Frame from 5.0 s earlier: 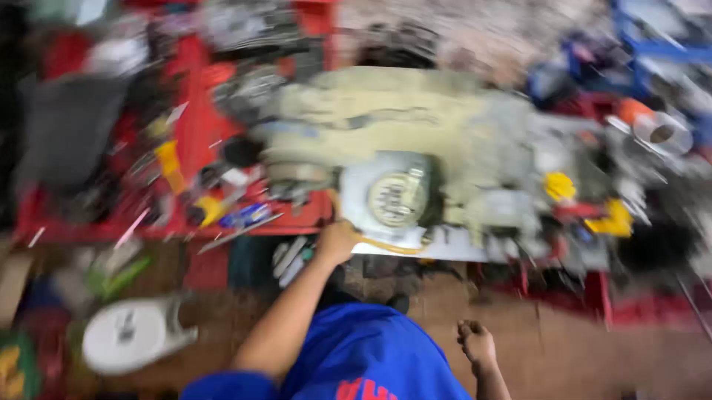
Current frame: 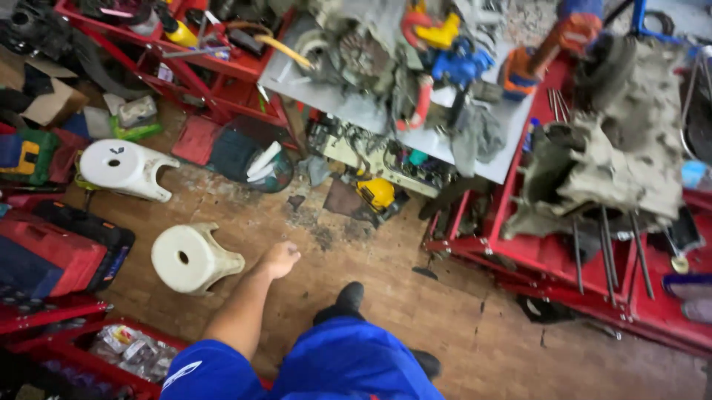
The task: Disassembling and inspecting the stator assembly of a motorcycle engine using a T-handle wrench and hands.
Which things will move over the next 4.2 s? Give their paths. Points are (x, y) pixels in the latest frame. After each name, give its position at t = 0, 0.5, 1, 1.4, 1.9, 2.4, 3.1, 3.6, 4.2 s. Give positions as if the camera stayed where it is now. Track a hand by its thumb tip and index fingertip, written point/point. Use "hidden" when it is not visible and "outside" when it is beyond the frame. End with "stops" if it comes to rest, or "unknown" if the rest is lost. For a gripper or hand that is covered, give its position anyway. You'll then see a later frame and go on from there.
silver L-shaped hex wrench: hidden hidden hidden hidden (300, 86) (329, 119) (336, 90) (336, 80) (338, 90)
left hand: (303, 253)/(297, 249) (300, 135)/(297, 127) (303, 91)/(296, 87) (303, 91)/(309, 93) (286, 88)/(288, 86) (331, 85)/(335, 81) (351, 68)/(357, 74) (348, 56)/(357, 70) (355, 62)/(352, 75)

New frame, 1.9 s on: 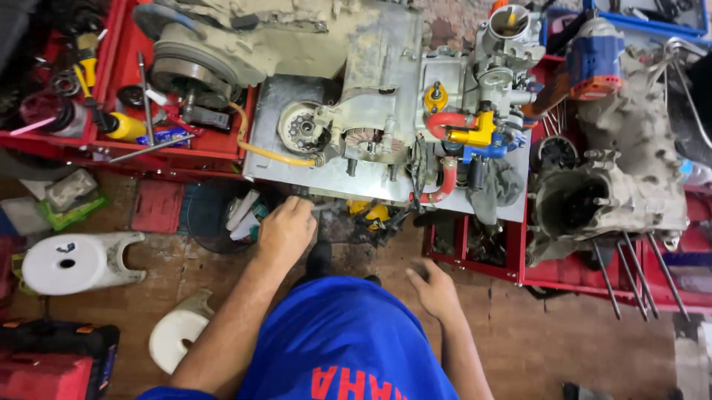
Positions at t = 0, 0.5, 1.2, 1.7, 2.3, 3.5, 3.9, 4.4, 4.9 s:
silver L-shaped hex wrench: (320, 208) (358, 232) (354, 193) (354, 185) (358, 194) (353, 189) (353, 188) (359, 188) (365, 199)
left hand: (305, 214)/(308, 212) (351, 193)/(353, 187) (362, 162)/(368, 164) (359, 155)/(369, 162) (368, 158)/(366, 170) (367, 166)/(359, 174) (362, 167)/(358, 172) (362, 168)/(368, 173) (369, 180)/(374, 184)
right hand: (406, 271)/(412, 263) (359, 242)/(355, 231) (349, 191)/(350, 188) (348, 188)/(347, 192) (352, 194)/(357, 200) (346, 201)/(348, 202) (350, 194)/(345, 200) (351, 196)/(346, 203) (360, 210)/(353, 222)

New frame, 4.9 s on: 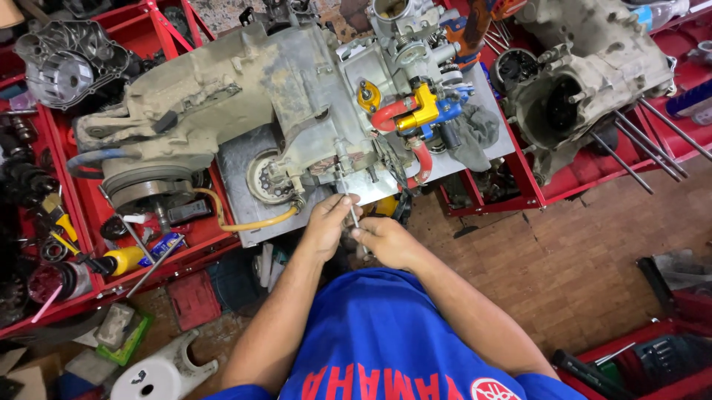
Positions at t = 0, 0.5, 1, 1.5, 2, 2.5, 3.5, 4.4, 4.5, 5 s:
left hand: (350, 198)/(356, 198) (357, 188)/(357, 194) (354, 186)/(364, 183) (362, 180)/(359, 187) (364, 183)/(357, 190) (359, 181)/(353, 189) (354, 187)/(361, 186) (356, 186)/(352, 193) stops
right hand: (355, 232)/(355, 244) (360, 223)/(366, 225) (355, 217)/(355, 224) (358, 220)/(367, 220) (357, 221)/(364, 224) (353, 234)/(362, 231) (358, 215)/(360, 227) (373, 214)/(367, 225) (362, 234)/(368, 225) (359, 249)/(373, 240)

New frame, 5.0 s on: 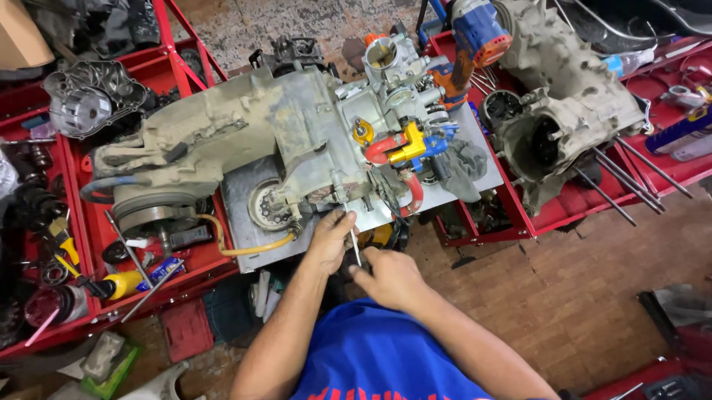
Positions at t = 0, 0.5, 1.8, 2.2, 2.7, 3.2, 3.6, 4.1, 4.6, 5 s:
left hand: (354, 211)/(349, 219) (351, 211)/(358, 213) (358, 229)/(358, 234) (352, 222)/(353, 227) (354, 222)/(353, 225) (352, 221)/(350, 224) (351, 215)/(352, 218) (352, 218)/(352, 220) (350, 218)/(343, 223) (348, 218)/(345, 220)
right hand: (352, 272)/(367, 264) (365, 258)/(355, 256) (355, 267)/(366, 253) (352, 267)/(361, 247) (357, 255)/(361, 249) (351, 254)/(356, 250) stops

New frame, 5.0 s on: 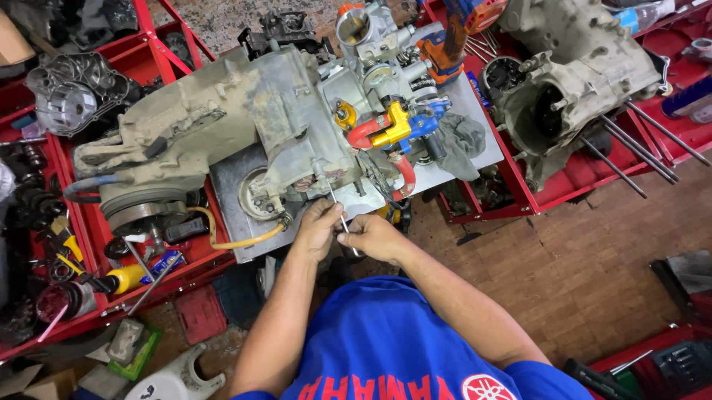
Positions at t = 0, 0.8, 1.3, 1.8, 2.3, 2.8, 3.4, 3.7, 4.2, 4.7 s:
silver L-shaped hex wrench: (343, 220) (341, 224) (345, 230) (331, 216) (338, 222) (345, 227) (344, 225) (342, 229) (327, 229) (327, 231)
left hand: (341, 204)/(339, 206) (336, 204)/(348, 200) (350, 212)/(345, 211) (332, 200)/(333, 212) (342, 208)/(346, 206) (345, 203)/(343, 208) (343, 202)/(340, 210) (341, 203)/(338, 211) (329, 209)/(325, 214) (325, 203)/(321, 210)
right hand: (343, 238)/(348, 239) (342, 235)/(342, 238) (339, 239)/(346, 241) (347, 249)/(349, 253) (339, 245)/(343, 234) (335, 249)/(345, 245) (343, 251)/(337, 242) (329, 264)/(344, 243) (331, 260)/(337, 258) (338, 260)/(325, 247)

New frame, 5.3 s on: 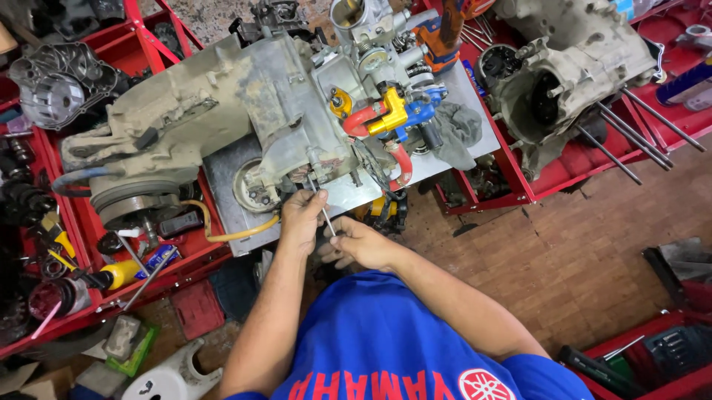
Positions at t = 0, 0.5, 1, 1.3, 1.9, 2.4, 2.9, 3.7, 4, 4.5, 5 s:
silver L-shaped hex wrench: (326, 216) (329, 215) (340, 210) (339, 212) (339, 207) (342, 203) (347, 214) (338, 208) (338, 211) (336, 205) (338, 215)
left hand: (324, 190)/(319, 199) (324, 188)/(320, 196) (332, 181)/(333, 188) (332, 181)/(331, 188) (335, 180)/(335, 186) (338, 178)/(335, 185) (341, 189)/(340, 195) (332, 191)/(341, 191) stops
right hand: (331, 242)/(324, 235) (335, 241)/(325, 235) (345, 234)/(338, 229) (344, 239)/(338, 238) (345, 236)/(335, 234) (341, 243)/(351, 207) (351, 254)/(352, 220) (351, 237)/(338, 223) (347, 241)/(351, 219) (355, 237)/(346, 210) (344, 242)/(350, 206)

